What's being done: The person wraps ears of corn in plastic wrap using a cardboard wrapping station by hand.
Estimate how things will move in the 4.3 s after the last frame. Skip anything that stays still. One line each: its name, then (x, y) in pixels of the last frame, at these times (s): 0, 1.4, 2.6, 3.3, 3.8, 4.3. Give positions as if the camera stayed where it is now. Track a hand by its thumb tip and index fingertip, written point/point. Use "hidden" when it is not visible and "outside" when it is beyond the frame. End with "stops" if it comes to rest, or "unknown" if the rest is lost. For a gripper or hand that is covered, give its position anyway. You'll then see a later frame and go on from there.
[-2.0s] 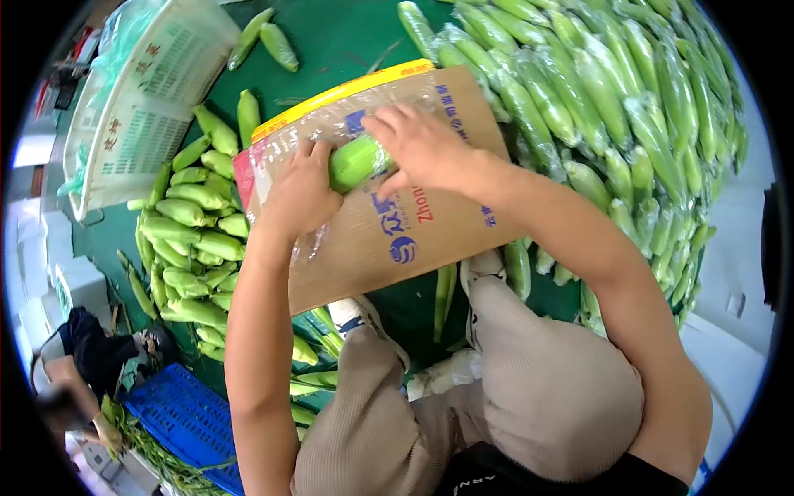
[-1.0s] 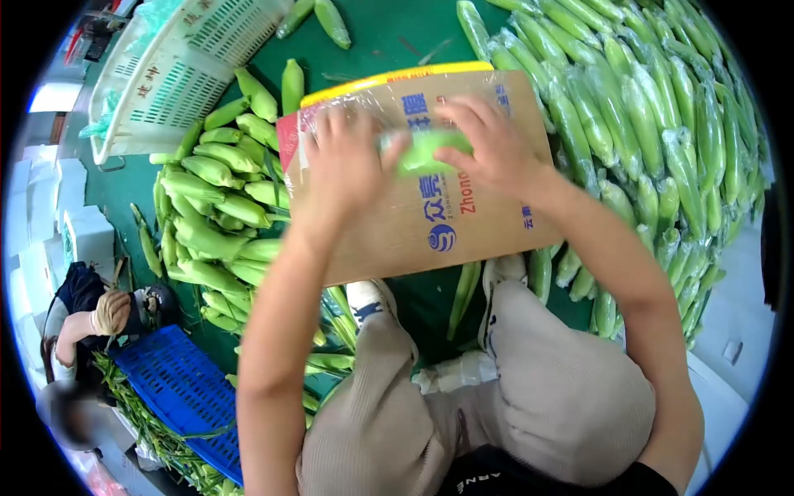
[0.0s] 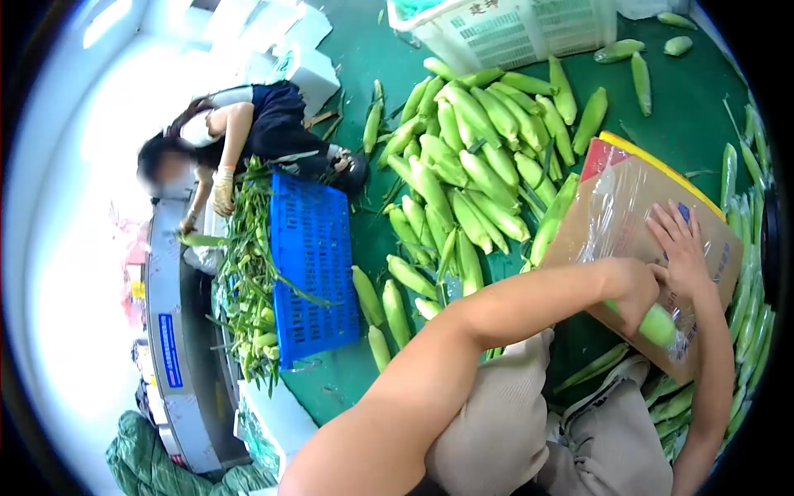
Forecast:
green ear of corn: (643, 316) (728, 329) hidden hidden hidden hidden
green ear of corn: hidden hidden (622, 182) (677, 258) (654, 238) (655, 282)
clear plastic wrap: (627, 229) (653, 245) (653, 245) (653, 222) (632, 220) (647, 234)
left hand: (623, 329)/(632, 312) (672, 319)/(706, 297) (596, 227)/(614, 161) (654, 262)/(685, 237) (591, 257)/(599, 239) (631, 312)/(656, 272)
right hand: (654, 271)/(653, 223) (725, 330)/(719, 310) (687, 339)/(694, 309) (700, 245)/(700, 234) (671, 275)/(686, 235) (647, 304)/(663, 269)

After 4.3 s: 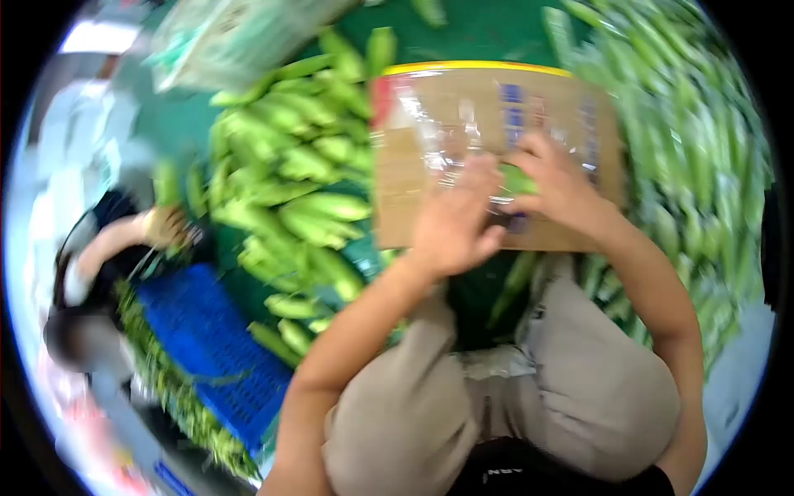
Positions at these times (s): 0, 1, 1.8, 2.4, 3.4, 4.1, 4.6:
green ear of corn: (506, 181) (519, 275) (632, 209) hidden hidden hidden hidden
green ear of corn: hidden hidden hidden (295, 177) (526, 156) (483, 145) (506, 185)
clear plastic wrap: (471, 139) (490, 166) (493, 139) (493, 139) (493, 139) (478, 135) (486, 133)
left hand: (496, 227)/(498, 172) (493, 308)/(501, 275) (612, 330)/(638, 306) (316, 174)/(295, 189) (477, 169)/(500, 128) (448, 205)/(420, 157) (469, 194)/(477, 172)
right hand: (512, 208)/(511, 162) (476, 169)/(456, 127) (638, 187)/(609, 180) unknown

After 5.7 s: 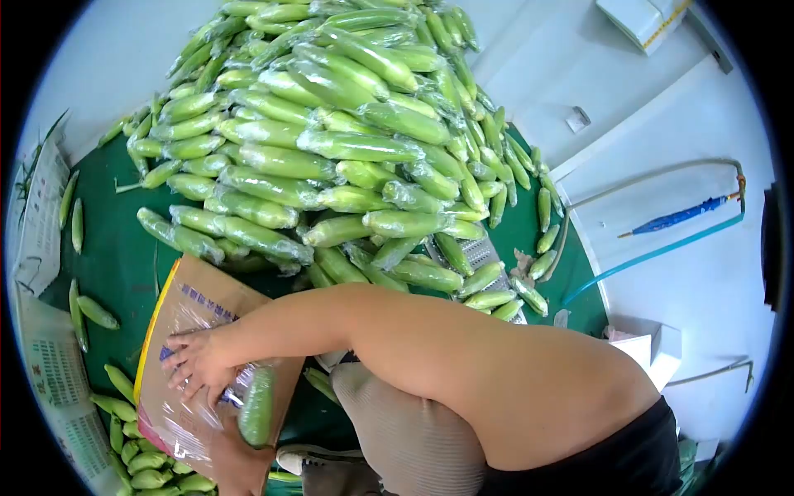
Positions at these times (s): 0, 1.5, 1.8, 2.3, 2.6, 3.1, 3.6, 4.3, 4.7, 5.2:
green ear of corn: hidden (232, 490) (226, 495) (179, 387) (173, 391) (210, 408) (154, 373) (361, 464) (273, 472) hidden
clear plastic wrap: (198, 391) (207, 382) (207, 382) (190, 357) (192, 382) (195, 376) (171, 351) (216, 383) (212, 373) (212, 373)
left hand: (270, 448)/(245, 418) outside/(218, 492) outside (196, 387)/(167, 365) (191, 410)/(152, 397) (189, 463)/(184, 460) (115, 381)/(100, 373) (359, 485)/(350, 455) outside/(220, 483) outside
right hand: (214, 405)/(183, 399) (237, 301)/(224, 290) (258, 340)/(231, 326) (224, 326)/(217, 323) (196, 381)/(165, 364) (245, 389)/(207, 378) (174, 370)/(147, 345) (224, 404)/(192, 402) (323, 462)/(271, 457) (239, 176)/(232, 162)

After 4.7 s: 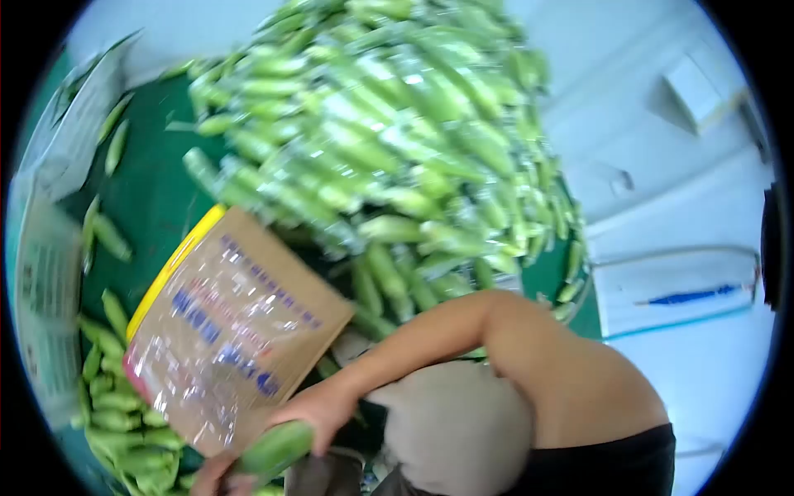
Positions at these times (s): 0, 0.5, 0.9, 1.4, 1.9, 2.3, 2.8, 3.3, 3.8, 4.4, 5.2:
green ear of corn: hidden (133, 465) (139, 458) (211, 344) (181, 348) (219, 383) (181, 319) (288, 420) (288, 487) hidden hidden
clear plastic wrap: (217, 329) (217, 329) (217, 329) (216, 327) (202, 339) (205, 342) (185, 307) (202, 356) (215, 347) stops
left hand: (233, 477)/(207, 453) (154, 458)/(148, 466) (145, 451)/(144, 463) (205, 376)/(175, 346) (217, 401)/(166, 373) (187, 438)/(179, 431) (176, 321)/(155, 294) (308, 435)/(289, 424) outside/(270, 460) (148, 435)/(142, 427) (145, 440)/(127, 449)
right hand: (326, 454)/(270, 438) (326, 146)/(317, 131) (295, 239)/(288, 222) (282, 323)/(263, 322) (221, 339)/(187, 314) (261, 369)/(224, 347) (196, 318)/(165, 287) (224, 353)/(196, 345) (344, 474)/(304, 456) (279, 338)/(284, 336) (301, 316)/(262, 302)

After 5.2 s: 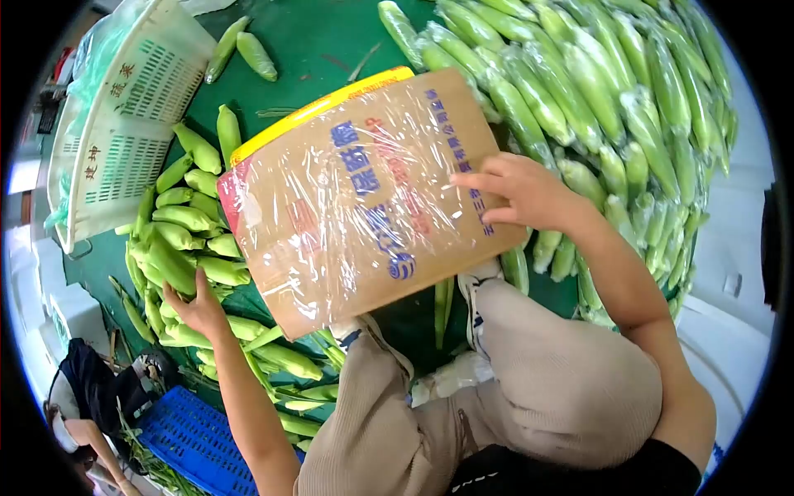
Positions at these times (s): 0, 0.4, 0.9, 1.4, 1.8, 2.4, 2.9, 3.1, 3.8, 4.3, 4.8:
green ear of corn: (171, 264) (391, 227) (346, 214) (377, 256) (345, 162) (438, 376) (308, 334) (435, 170) hidden hidden hidden
green ear of corn: hidden hidden hidden hidden hidden hidden hidden hidden (226, 269) (246, 300) (192, 300)
clear plastic wrap: (347, 198) (353, 190) (339, 194) (337, 178) (318, 153) (342, 193) stops
left hand: (202, 269)/(172, 273) (370, 258)/(364, 208) (340, 301)/(300, 270) (381, 282)/(348, 245) (331, 181)/(330, 134) (418, 404)/(425, 372) (262, 339)/(232, 288) (283, 280)/(262, 249) (235, 267)/(213, 290) (275, 307)/(245, 314) (242, 334)/(205, 293)
right hand: (486, 216)/(456, 180) (475, 224)/(467, 217) (392, 228)/(383, 185) (402, 261)/(378, 209) (352, 184)/(321, 139) (365, 233)/(334, 194) (378, 375)/(337, 329) (441, 292)/(422, 258) (508, 145)/(512, 110) (500, 184)/(493, 158) (476, 225)/(453, 195)

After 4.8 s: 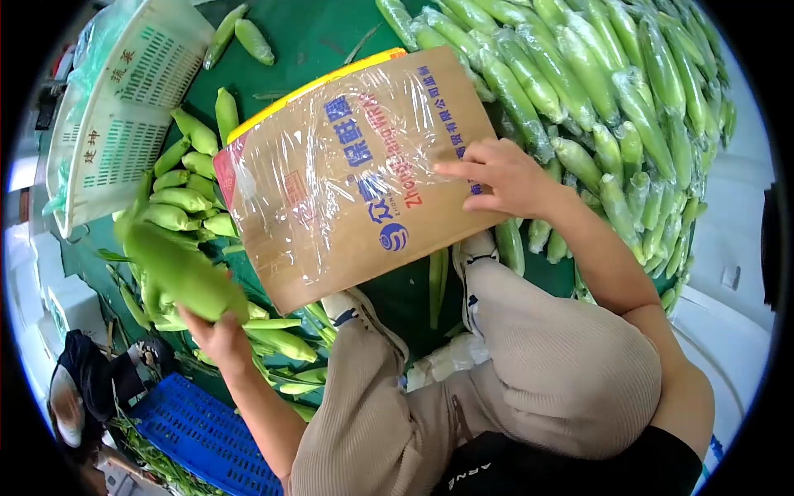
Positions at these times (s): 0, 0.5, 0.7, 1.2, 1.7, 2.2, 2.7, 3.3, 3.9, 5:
green ear of corn: (184, 270) (374, 156) (345, 154) (351, 204) (325, 159) (398, 210) (363, 252) (304, 323) hidden hidden
clear plastic wrap: (341, 174) (343, 156) (323, 174) (334, 174) (342, 137) (336, 179) (349, 171) stops
left hand: (233, 304)/(198, 265) (341, 193)/(347, 138) (333, 173)/(316, 128) (249, 264)/(243, 254) (278, 113)/(252, 98) (378, 246)/(366, 209) (397, 387)/(410, 330) (394, 270)/(372, 226) (184, 293)/(176, 313) (287, 403)/(275, 415)
right hand: (469, 195)/(445, 164) (434, 129)/(425, 114) (372, 161)/(362, 120) (406, 215)/(382, 172) (362, 176)/(350, 126) (351, 184)/(340, 148) (432, 359)/(372, 302) (376, 370)/(355, 347) (587, 37)/(577, 25) (479, 208)/(449, 168)

